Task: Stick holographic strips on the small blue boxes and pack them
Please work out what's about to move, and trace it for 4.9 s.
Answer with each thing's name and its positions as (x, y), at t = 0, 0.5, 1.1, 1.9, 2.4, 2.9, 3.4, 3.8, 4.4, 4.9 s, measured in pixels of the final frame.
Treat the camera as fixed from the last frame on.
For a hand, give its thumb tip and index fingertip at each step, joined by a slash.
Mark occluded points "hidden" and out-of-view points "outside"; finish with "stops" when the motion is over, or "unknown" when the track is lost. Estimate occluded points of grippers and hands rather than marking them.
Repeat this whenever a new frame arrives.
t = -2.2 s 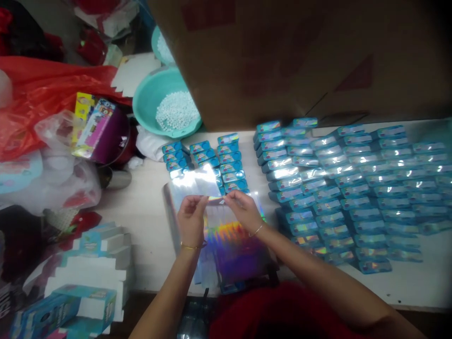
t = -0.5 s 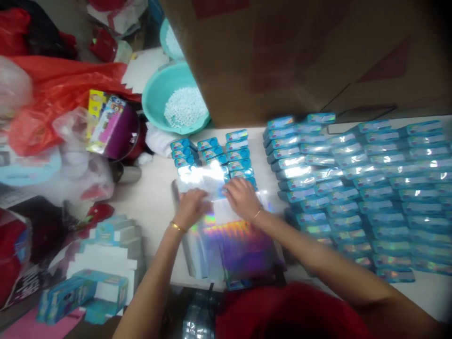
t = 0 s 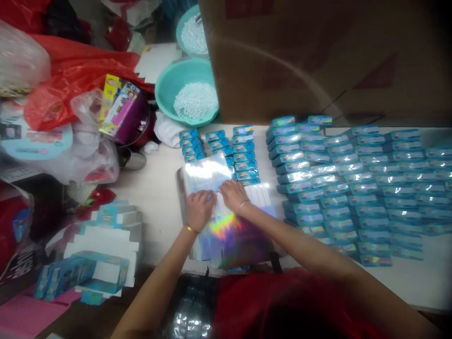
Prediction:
holographic strip: hidden (214, 199) (247, 144) (246, 145) stops
holographic strip: hidden hidden hidden hidden hidden hidden (213, 200) (248, 155) stops
left hand: (213, 202)/(218, 198) (205, 203)/(199, 206) (238, 144)/(237, 147) (238, 152)/(242, 144) (210, 189)/(212, 187) (209, 207)/(213, 203) (204, 201)/(199, 202) (237, 156)/(236, 158) (240, 155)/(238, 150) (221, 173)/(223, 171)
right hand: (220, 190)/(222, 193) (230, 193)/(223, 193) (259, 141)/(257, 148) (258, 151)/(251, 144) (226, 186)/(224, 188) (218, 198)/(217, 202) (224, 198)/(224, 201) (257, 155)/(259, 160) (260, 154)/(257, 149) (243, 181)/(235, 174)

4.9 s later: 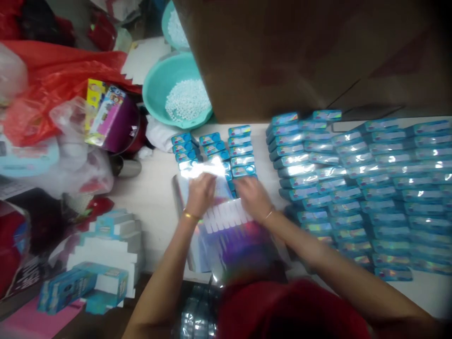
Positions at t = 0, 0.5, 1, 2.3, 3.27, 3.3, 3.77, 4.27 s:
holographic sticker sheet: (239, 237) (242, 240) (239, 235) (248, 233) (237, 253) (238, 254) (241, 293) outside
holographic strip: hidden hidden (206, 245) (247, 168) stops
left hand: (215, 182)/(219, 180) (200, 218)/(202, 216) (199, 246)/(199, 245) (237, 171)/(235, 164) (214, 253)/(204, 241) (213, 253)/(200, 242) (205, 285)/(200, 270) outside/(186, 336)
right hand: (241, 190)/(232, 182) (216, 217)/(210, 209) (215, 217)/(209, 209) (261, 167)/(258, 166) (272, 233)/(273, 209) (272, 235)/(273, 211) (282, 281)/(275, 248) unknown

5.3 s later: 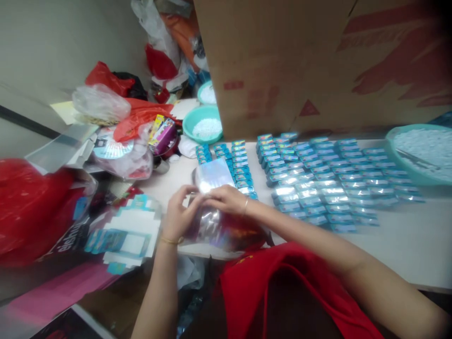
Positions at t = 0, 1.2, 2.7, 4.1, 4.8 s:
holographic sticker sheet: (219, 222) (217, 199) (217, 187) (215, 202) (224, 196)
left hand: (203, 197)/(196, 195) (227, 179)/(228, 175) (240, 166)/(240, 167) (226, 185)/(224, 182) (230, 176)/(231, 174)
right hand: (204, 204)/(211, 206) (231, 175)/(235, 181) (253, 164)/(255, 168) (232, 185)/(232, 185) (236, 173)/(237, 179)

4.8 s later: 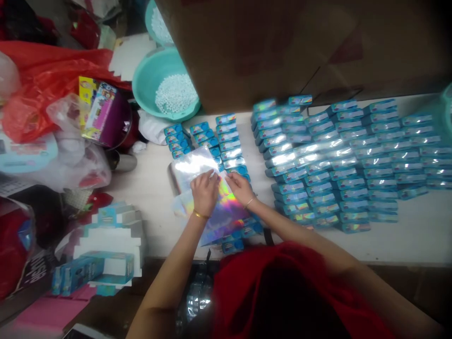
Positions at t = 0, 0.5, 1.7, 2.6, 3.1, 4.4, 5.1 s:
holographic sticker sheet: (213, 209) (208, 210) (205, 205) (210, 210) (209, 210) (203, 203) (206, 205)
holographic strip: hidden (220, 182) (238, 170) stops
left hand: (218, 182)/(219, 176) (212, 185)/(206, 188) (237, 171)/(229, 167) (212, 176)/(212, 172) (218, 187)/(218, 186) (238, 181)/(237, 181) (227, 186)/(229, 176)
right hand: (226, 178)/(228, 184) (237, 177)/(232, 174) (254, 170)/(248, 165) (218, 192)/(217, 175) (219, 196)/(221, 171) (254, 173)/(254, 177) (257, 181)/(251, 168)

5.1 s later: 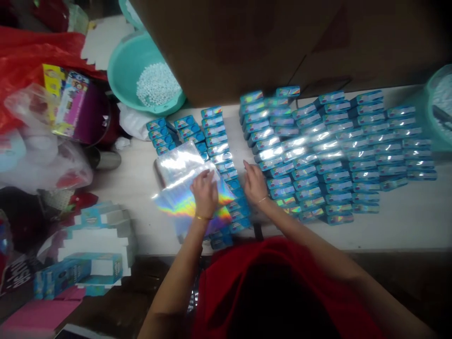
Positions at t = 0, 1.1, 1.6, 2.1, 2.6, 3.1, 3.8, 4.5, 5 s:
holographic strip: hidden (202, 192) (241, 188) (236, 183) (233, 182) hidden hidden (232, 183) (232, 183)
holographic strip: hidden hidden hidden hidden hidden hidden (190, 202) (243, 195) (238, 192)
left hand: (212, 182)/(214, 172) (196, 199)/(193, 199) (233, 191)/(230, 193) (229, 186)/(229, 188) (229, 192)/(232, 184) (188, 179)/(188, 171) (192, 201)/(191, 202) (237, 198)/(235, 200) (232, 196)/(234, 198)
right hand: (243, 177)/(238, 164) (214, 184)/(207, 178) (251, 189)/(252, 194) (246, 181)/(246, 185) (249, 189)/(239, 180) (217, 188)/(207, 177) (205, 187)/(198, 179) (251, 192)/(254, 196) (247, 188)/(246, 190)

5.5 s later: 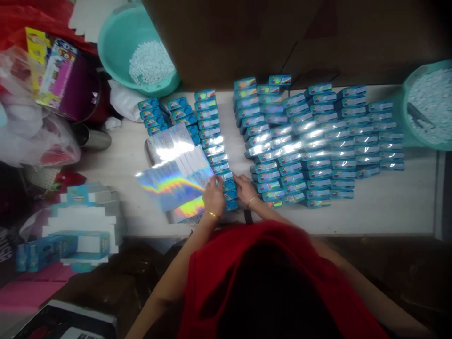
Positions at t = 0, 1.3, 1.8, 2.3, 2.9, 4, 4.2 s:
holographic sticker sheet: (175, 180) (181, 189) (183, 192) (184, 189) (177, 182) stops
holographic strip: hidden hidden hidden hidden (215, 206) (228, 186) (228, 185)
left hand: (219, 188)/(225, 178) (171, 162)/(175, 162) (172, 171)/(176, 168) (174, 171)/(177, 168) (207, 204)/(203, 207) (223, 193)/(221, 185) (224, 200)/(228, 189)
right hand: (239, 184)/(231, 174) (193, 179)/(188, 167) (193, 179)/(188, 167) (193, 179)/(188, 167) (223, 205)/(224, 208) (241, 185)/(237, 177) (241, 192)/(233, 186)

